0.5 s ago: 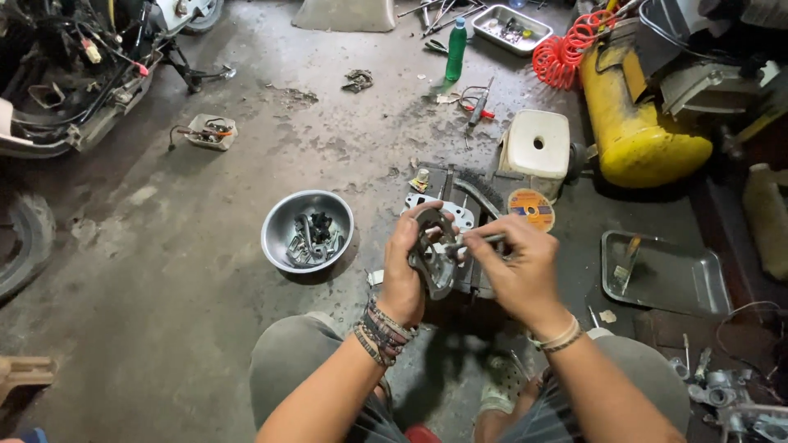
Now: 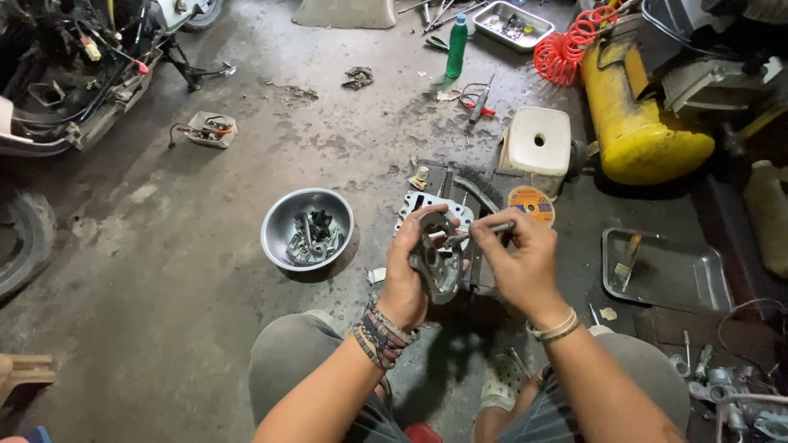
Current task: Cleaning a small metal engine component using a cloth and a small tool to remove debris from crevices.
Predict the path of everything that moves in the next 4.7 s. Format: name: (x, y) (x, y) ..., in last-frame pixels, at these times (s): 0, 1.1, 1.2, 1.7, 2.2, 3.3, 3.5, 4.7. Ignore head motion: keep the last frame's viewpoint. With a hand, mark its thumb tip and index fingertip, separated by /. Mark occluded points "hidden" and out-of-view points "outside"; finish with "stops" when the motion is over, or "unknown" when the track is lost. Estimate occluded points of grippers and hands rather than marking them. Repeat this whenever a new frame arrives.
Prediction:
left hand: (411, 220)/(445, 206) (424, 226)/(451, 211) (415, 224)/(445, 207) (420, 229)/(449, 213) (412, 223)/(447, 208) (419, 226)/(447, 209) (425, 227)/(448, 210) (391, 219)/(431, 202)

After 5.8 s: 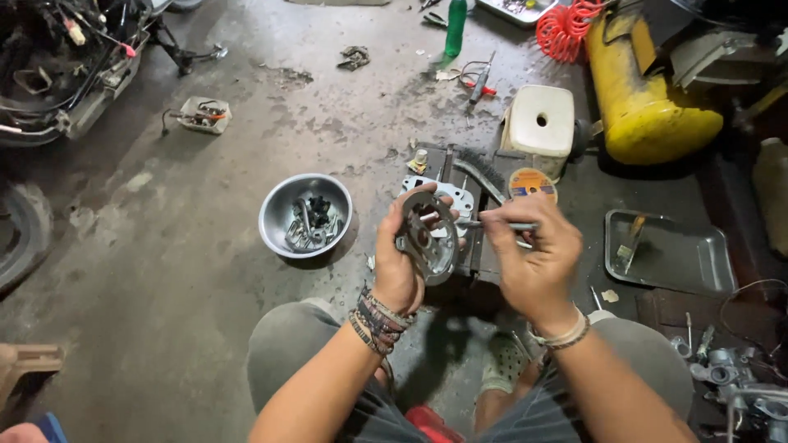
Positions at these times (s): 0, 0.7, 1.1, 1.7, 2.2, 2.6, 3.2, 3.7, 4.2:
slim metal scraping tool: (495, 225) (473, 223) (493, 217) (478, 228) (476, 244) (475, 247) (468, 244) stops
left hand: (393, 203)/(433, 185) (406, 209)/(440, 191) (405, 201)/(443, 187) (396, 196)/(435, 187) (407, 196)/(444, 192) (418, 199)/(446, 190) (422, 202)/(445, 191) (426, 205)/(447, 191) (431, 210)/(447, 187)
right hand: (488, 212)/(486, 218) (471, 212)/(471, 218) (487, 205)/(484, 212) (477, 230)/(468, 222) (469, 249)/(457, 239) (468, 251)/(460, 237) (470, 243)/(461, 238) (463, 252)/(461, 237) (459, 245)/(461, 242)

